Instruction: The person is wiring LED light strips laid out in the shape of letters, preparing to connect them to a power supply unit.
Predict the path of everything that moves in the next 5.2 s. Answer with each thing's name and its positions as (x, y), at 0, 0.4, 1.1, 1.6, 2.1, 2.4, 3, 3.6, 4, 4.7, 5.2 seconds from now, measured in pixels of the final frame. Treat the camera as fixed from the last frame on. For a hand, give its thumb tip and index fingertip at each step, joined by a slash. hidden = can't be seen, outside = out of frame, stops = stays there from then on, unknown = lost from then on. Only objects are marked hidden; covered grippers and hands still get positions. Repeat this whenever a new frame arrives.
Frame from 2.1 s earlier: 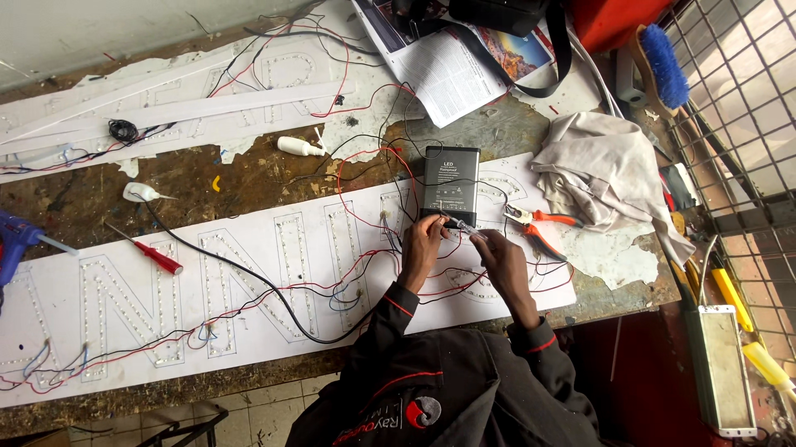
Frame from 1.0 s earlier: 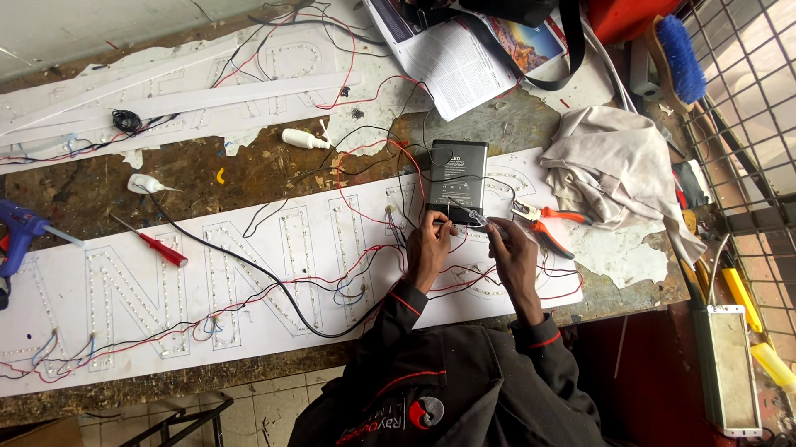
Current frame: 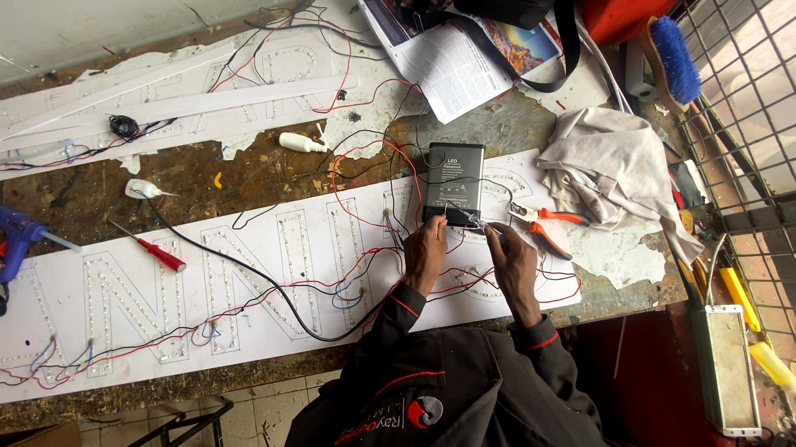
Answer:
clear-handled tester screwdriver: (481, 226) (480, 226) (475, 209) (506, 207) (479, 228) (472, 219) (472, 219) (467, 213) (461, 209) (460, 208) (486, 212)
left hand: (441, 222)/(444, 217) (442, 222)/(445, 216) (447, 232)/(443, 231) (447, 234)/(449, 234) (447, 238)/(448, 235) (446, 236)/(448, 234) (446, 235)/(449, 232) (446, 231)/(447, 228) (445, 228)/(445, 226) (446, 227)/(446, 225) (446, 245)/(443, 247)
right hand: (483, 231)/(487, 225) (483, 231)/(486, 227) (493, 220)/(478, 234) (513, 206)/(506, 224) (482, 230)/(486, 220) (472, 224)/(477, 213) (472, 224)/(477, 213) (466, 216)/(467, 205) (463, 215)/(460, 203) (465, 220)/(464, 207) (494, 217)/(497, 213)

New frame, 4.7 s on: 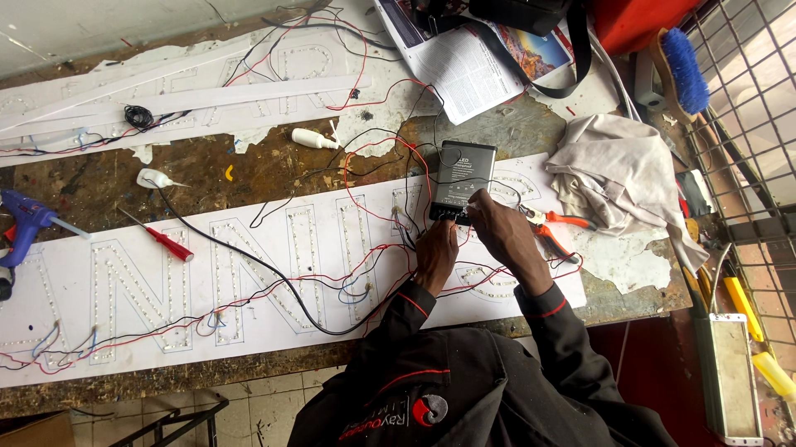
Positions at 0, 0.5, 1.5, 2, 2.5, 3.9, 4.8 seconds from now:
clear-handled tester screwdriver: (470, 206) (495, 210) (570, 220) (532, 231) (528, 233) (507, 241) (498, 239)
orange-handled pliers: (549, 223) (549, 223) (537, 206) (498, 228) (492, 235) (486, 245) (477, 247)
left hand: (454, 225)/(454, 224) (453, 243)/(451, 245) (462, 223)/(471, 220) (472, 225)/(480, 222) (470, 227)/(476, 231) (483, 235)/(467, 242) (461, 241)/(460, 246)
right hand: (474, 218)/(473, 205) (503, 215)/(506, 212) (533, 219)/(547, 220) (484, 247)/(511, 249) (491, 260)/(510, 253) (468, 252)/(475, 253) (474, 262)/(488, 260)

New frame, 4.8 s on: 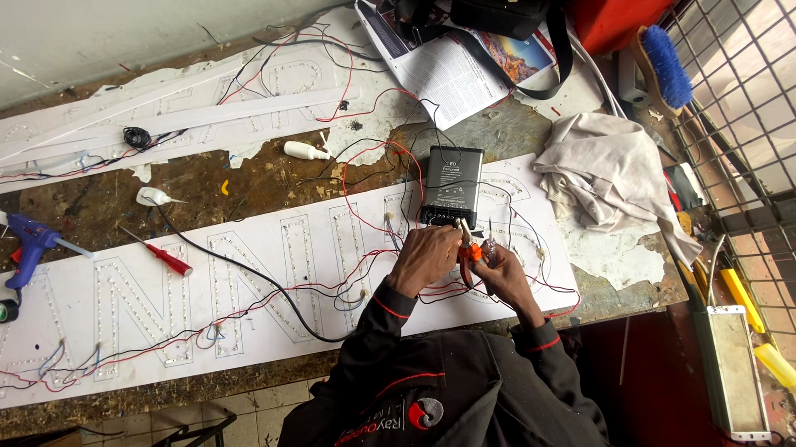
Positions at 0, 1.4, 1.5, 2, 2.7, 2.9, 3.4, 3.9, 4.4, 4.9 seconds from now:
clear-handled tester screwdriver: (490, 242) (530, 211) (528, 209) (485, 218) (472, 218) stops
orange-handled pliers: (469, 251) (512, 210) stops
left hand: (453, 246)/(452, 251) (445, 245)/(458, 232) (447, 242)/(456, 235) (445, 236)/(447, 237) (447, 235)/(449, 234) (446, 234)/(449, 234) (447, 234)/(449, 234) (446, 233)/(448, 234) (449, 233)/(450, 233) (442, 234)/(443, 234)
right hand: (467, 266)/(482, 264) (509, 221)/(519, 225) (515, 221)/(517, 234) (478, 221)/(482, 212) (471, 224)/(473, 215) (471, 223)/(474, 214) (470, 221)/(471, 207) (461, 216)/(465, 208) stops

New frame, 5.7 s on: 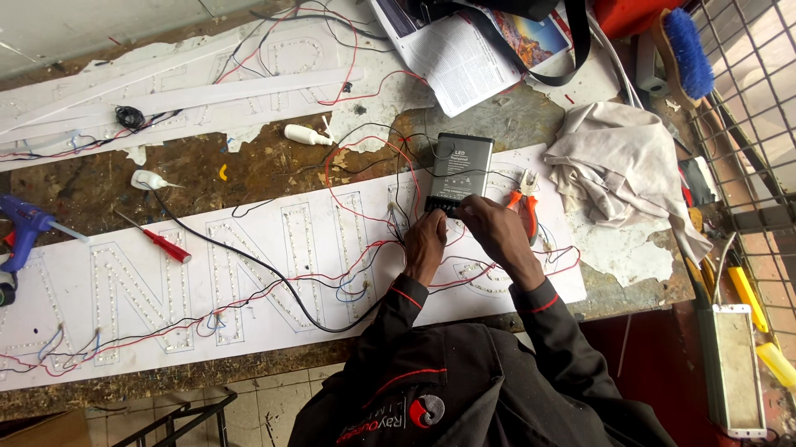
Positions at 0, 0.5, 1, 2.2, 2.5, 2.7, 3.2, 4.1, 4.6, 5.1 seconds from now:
right hand: (462, 218)/(462, 207) (461, 215)/(465, 207) (465, 211)/(468, 203) (459, 216)/(465, 209) (448, 202)/(468, 204) (445, 207)/(457, 195) (457, 216)/(457, 202) (461, 199)/(479, 204) (454, 198)/(468, 198) (443, 206)/(455, 200)

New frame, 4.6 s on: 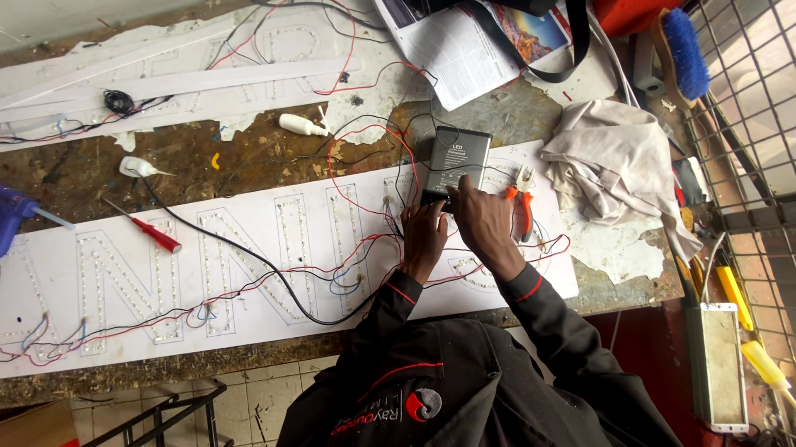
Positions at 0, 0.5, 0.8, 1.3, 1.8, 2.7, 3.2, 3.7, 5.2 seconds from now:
grey LED power supply: (456, 165) (456, 165) (456, 165) (456, 163) (457, 162) (458, 164) (455, 167) (457, 171) (475, 154)
clear-handled tester screwdriver: (446, 202) hidden hidden hidden hidden hidden (489, 194) (489, 178) (508, 181)
thick black power cable: (279, 271) (279, 271) (279, 271) (279, 271) (279, 271) (279, 271) (279, 271) (279, 271) (277, 252)
left hand: (444, 215)/(445, 201) (439, 214)/(442, 205) (436, 217)/(440, 215) (444, 202)/(441, 198) (446, 201)/(445, 202) (446, 198)/(448, 201) (459, 179)/(477, 171) (455, 139)/(453, 152) (484, 154)/(459, 138)
right hand: (451, 193)/(465, 193) (439, 201)/(451, 195) (435, 200)/(447, 195) (431, 191)/(445, 192) (443, 206)/(445, 192) (440, 197)/(451, 195) (488, 190)/(494, 190) (500, 183)/(500, 178) (496, 177)/(496, 184)

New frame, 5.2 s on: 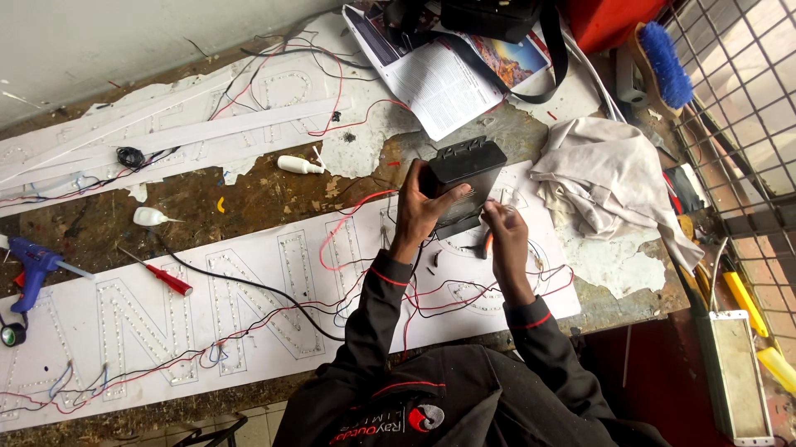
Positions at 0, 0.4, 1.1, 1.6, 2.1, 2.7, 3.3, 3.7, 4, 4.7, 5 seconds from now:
grey LED power supply: (463, 186) (416, 138) (348, 119) (238, 129) (274, 172) (209, 210) (12, 203) outside outside outside (19, 292)
clear-handled tester screwdriver: (500, 206) (521, 210) (519, 222) (535, 230) (511, 298) (276, 262) (302, 285) (298, 248) (351, 266) (207, 286) (174, 288)
thick black power cable: (280, 293) (305, 282) (394, 253) (393, 221) (377, 237) (251, 273) (328, 205) (330, 221) (315, 209) (298, 219) (229, 149)
thin red and black wires: (361, 201) (361, 201) hidden hidden hidden hidden (231, 245) (262, 247) (257, 244) (161, 245) (168, 254)
left hand: (470, 187)/(445, 173) (386, 143)/(365, 137) (277, 156)/(278, 124) (171, 234)/(140, 167) (187, 256)/(189, 202) (269, 278)/(225, 188) (53, 215)/(60, 192) outside outside (1, 270)/(10, 263) (6, 319)/(49, 281)
right hand: (487, 204)/(488, 210) (488, 217)/(498, 219) (500, 213)/(495, 211) (506, 236)/(505, 230) (460, 276)/(488, 243) (210, 288)/(270, 268) (279, 264)/(285, 272) (293, 248)/(289, 243) (328, 242)/(331, 269) (204, 281)/(185, 258) (156, 303)/(159, 265)

